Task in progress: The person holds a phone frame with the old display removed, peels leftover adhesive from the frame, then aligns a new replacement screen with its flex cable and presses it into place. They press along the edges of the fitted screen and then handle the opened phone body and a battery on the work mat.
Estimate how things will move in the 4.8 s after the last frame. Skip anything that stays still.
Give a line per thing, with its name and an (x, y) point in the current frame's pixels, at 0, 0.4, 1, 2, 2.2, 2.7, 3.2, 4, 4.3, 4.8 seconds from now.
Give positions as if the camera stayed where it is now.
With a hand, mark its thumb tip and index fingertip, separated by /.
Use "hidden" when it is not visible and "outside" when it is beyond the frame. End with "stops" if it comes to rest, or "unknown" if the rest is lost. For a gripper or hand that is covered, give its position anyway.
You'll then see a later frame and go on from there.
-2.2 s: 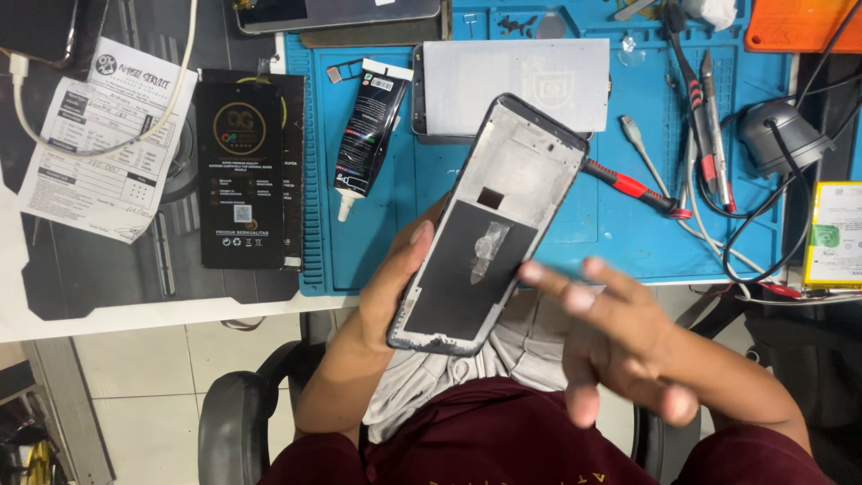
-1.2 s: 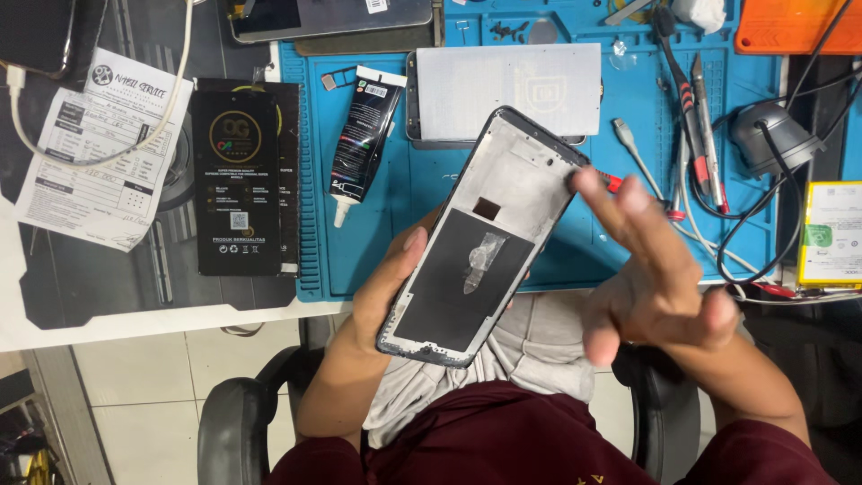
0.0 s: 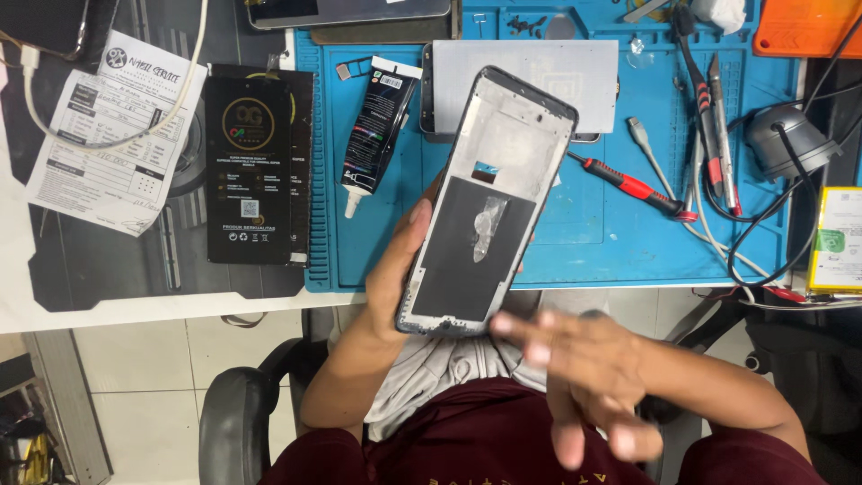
silver and black phone frame: (486, 202) (486, 192) (491, 199) (488, 204) (488, 203) (483, 200) (483, 204) (501, 220) (502, 221) (471, 210)
left hand: (420, 209)/(473, 174) (412, 200)/(481, 169) (416, 214)/(489, 183) (421, 227)/(488, 193) (420, 228)/(486, 186) (412, 223)/(481, 183) (426, 254)/(446, 149) (452, 275)/(454, 131) (446, 272)/(451, 132) (402, 251)/(444, 165)
right hand: (569, 458)/(637, 420) (572, 413)/(640, 349) (625, 398)/(706, 341) (680, 420)/(778, 362) (669, 414)/(772, 360) (669, 412)/(749, 348) (674, 384)/(781, 299) (585, 363)/(782, 383) (590, 343)/(751, 354) (642, 377)/(787, 365)

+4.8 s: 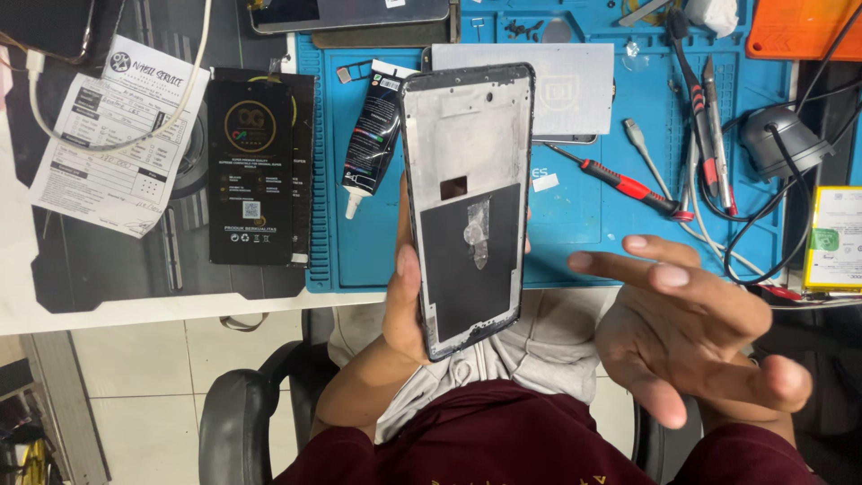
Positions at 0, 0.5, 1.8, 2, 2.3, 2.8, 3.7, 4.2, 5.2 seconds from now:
silver and black phone frame: (470, 212) (435, 165) (400, 195) (426, 194) (440, 201) (524, 174) (521, 224) stops
left hand: (402, 252)/(444, 167) (376, 201)/(456, 146) (363, 260)/(411, 144) (382, 254)/(462, 157) (397, 259)/(482, 154) (456, 152)/(516, 112) (541, 153)/(510, 175) (530, 202)/(542, 160) (454, 305)/(461, 183)
right hand: (641, 378)/(785, 363) (556, 372)/(650, 339) (570, 280)/(656, 255) (558, 252)/(611, 214) (570, 246)/(612, 221) (603, 222)/(626, 217) (659, 203)/(658, 208) (680, 205)/(703, 199) (760, 189)/(763, 192)

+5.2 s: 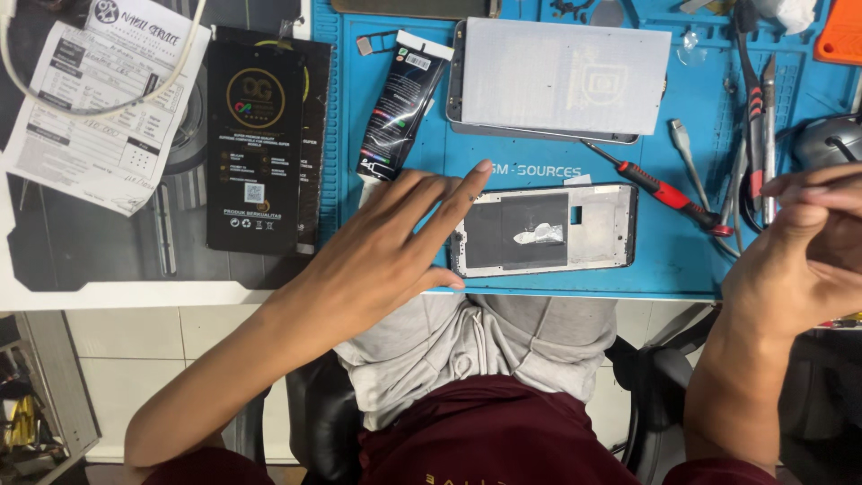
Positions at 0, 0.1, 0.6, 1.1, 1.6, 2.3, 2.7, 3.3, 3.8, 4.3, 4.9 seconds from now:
silver and black phone frame: (543, 230) (543, 230) (543, 230) (543, 230) (543, 230) (543, 230) (543, 230) (543, 230) (543, 230) (530, 227) (523, 226)
left hand: (458, 296)/(478, 171) (458, 296)/(474, 173) (460, 298)/(469, 154) (475, 198)/(471, 191) (445, 187)/(452, 180) (453, 139)/(443, 139) (446, 149)/(460, 115) (444, 188)/(494, 175) (442, 296)/(454, 142) (428, 278)/(445, 148) (432, 286)/(437, 146)
right hand: (790, 198)/(791, 200) (824, 199)/(802, 191) (752, 184)/(787, 162) (724, 153)/(763, 132) (710, 157)/(753, 148) (728, 152)/(753, 155) (699, 153)/(737, 117) (697, 147)/(712, 125) (713, 143)/(730, 154) (727, 142)/(724, 161) (738, 140)/(738, 170)

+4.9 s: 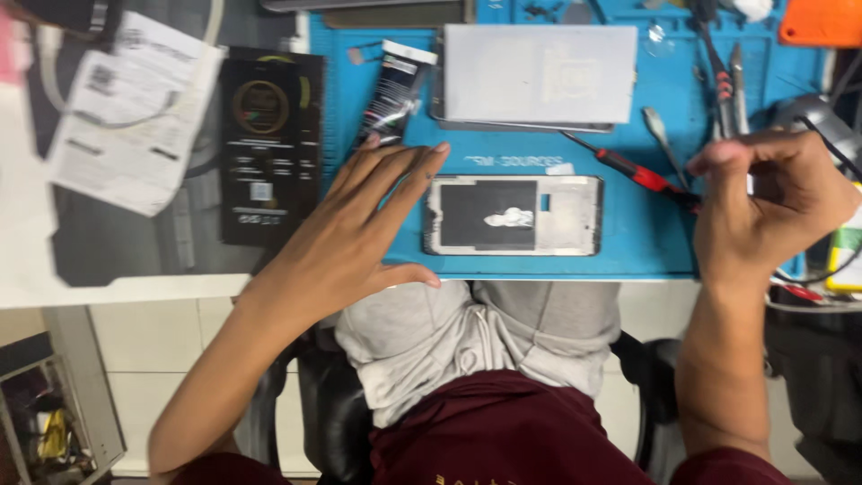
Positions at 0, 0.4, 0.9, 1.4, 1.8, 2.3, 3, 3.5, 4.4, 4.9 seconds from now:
replacement screen with orange flex cable: (260, 150) (260, 150) (248, 125) (152, 153) (470, 165) (474, 194) (471, 312) (481, 355) (453, 310) (458, 297)
left hand: (435, 284)/(431, 148) (294, 167)/(168, 91) (282, 162)/(153, 81) (176, 218)/(227, 68) (411, 236)/(502, 131) (476, 272)/(504, 193) (521, 241)/(531, 177) (526, 260)/(532, 196) (521, 234)/(532, 170) (527, 230)/(536, 170)
right hand: (724, 129)/(728, 159) (712, 103)/(714, 98) (673, 114)/(687, 115) (589, 188)/(592, 152) (572, 238)/(567, 179) (551, 225)/(561, 203) (552, 244)/(579, 231) (550, 235)/(563, 228) (550, 217)/(548, 198) (550, 214)/(552, 194)

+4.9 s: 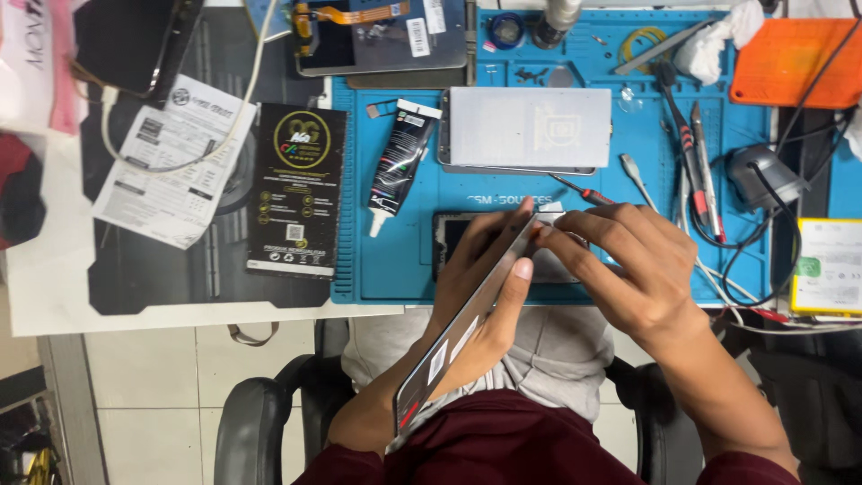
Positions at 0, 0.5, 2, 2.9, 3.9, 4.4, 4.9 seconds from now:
replacement screen with orange flex cable: (465, 321) (470, 313) (468, 268) (475, 262) (480, 281) (473, 288) (486, 303)
left hand: (524, 260)/(531, 206) (527, 257)/(532, 202) (532, 235)/(544, 180) (537, 234)/(552, 186) (539, 235)/(559, 186) (538, 237)/(556, 188) (542, 245)/(558, 191)
right hand: (545, 245)/(546, 228) (553, 237)/(553, 224) (562, 202)/(556, 197) (565, 196)/(565, 196) (557, 208)/(573, 200) (559, 211)/(566, 202) (572, 214)/(570, 211)

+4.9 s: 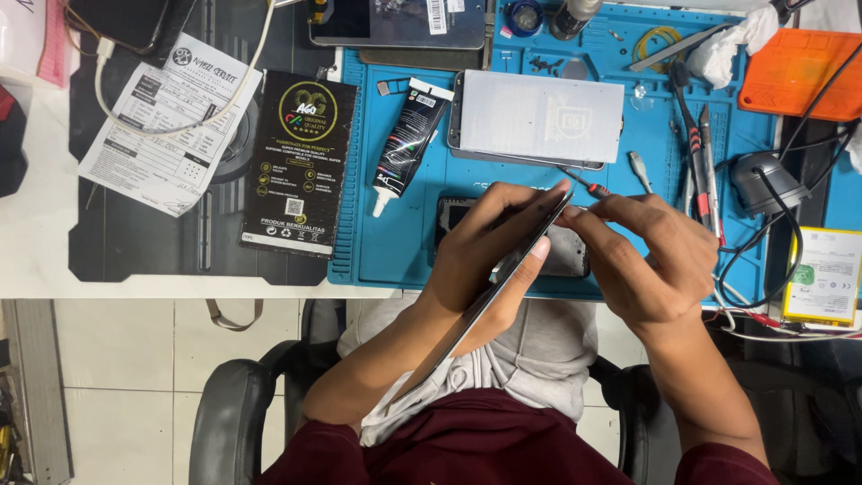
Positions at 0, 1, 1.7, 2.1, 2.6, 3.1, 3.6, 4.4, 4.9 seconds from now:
replacement screen with orange flex cable: (482, 294) (416, 256) (437, 320) (427, 354) (443, 365) (445, 368) (435, 368) (436, 367) (442, 365)
left hand: (544, 238)/(564, 185) (524, 220)/(536, 183) (527, 265)/(528, 204) (507, 285)/(505, 220) (505, 307)/(497, 241) (503, 313)/(491, 250) (493, 312)/(474, 248) (487, 320)/(468, 250) (497, 314)/(479, 248)
right hand: (573, 211)/(573, 207) (569, 231)/(586, 223) (548, 241)/(571, 235) (535, 255)/(557, 244) (527, 273)/(549, 259) (526, 274)/(546, 264) (518, 280)/(538, 267) (516, 278)/(536, 270) (526, 277)/(537, 269)

